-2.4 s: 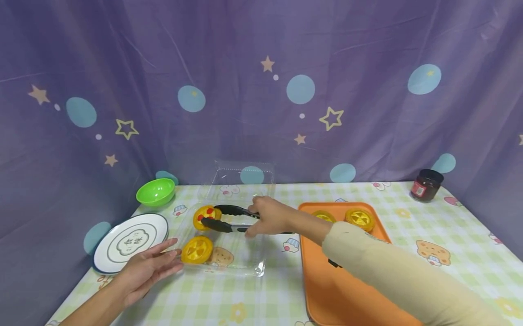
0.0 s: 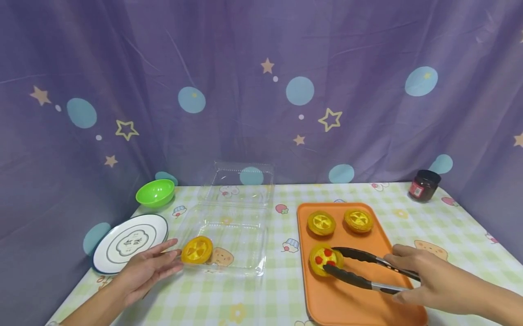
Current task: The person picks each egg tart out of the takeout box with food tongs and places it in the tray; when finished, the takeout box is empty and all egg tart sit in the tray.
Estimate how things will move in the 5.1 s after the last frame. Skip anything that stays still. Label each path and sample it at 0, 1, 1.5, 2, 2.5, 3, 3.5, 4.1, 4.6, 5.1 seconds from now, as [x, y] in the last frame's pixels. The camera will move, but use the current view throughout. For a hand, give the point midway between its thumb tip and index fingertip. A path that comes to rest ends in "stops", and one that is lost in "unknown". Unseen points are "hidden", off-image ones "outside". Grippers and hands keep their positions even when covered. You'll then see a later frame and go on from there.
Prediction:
black and steel food tongs: [378, 273] [343, 240] [284, 223] [251, 222] [234, 231] [231, 242] [230, 240] [242, 225] [269, 212] [313, 213]
yellow egg tart: [197, 251] [197, 251] [197, 251] [197, 251] [197, 251] [197, 251] [198, 251] [207, 235] [229, 217] [269, 213]
right hand: [378, 276] [346, 244] [286, 225] [251, 224] [235, 234] [233, 246] [231, 245] [242, 227] [271, 214] [314, 217]

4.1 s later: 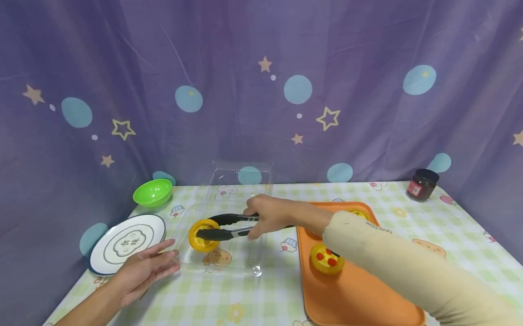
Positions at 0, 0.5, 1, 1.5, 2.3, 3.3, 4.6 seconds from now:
black and steel food tongs: [239, 225] [267, 212] [310, 213] [362, 226] [417, 261] [427, 254] [431, 232]
yellow egg tart: [204, 235] [227, 217] [267, 213] [314, 221] [367, 255] stops
right hand: [239, 227] [269, 214] [312, 217] [365, 231] [424, 261] [431, 253] [432, 233]

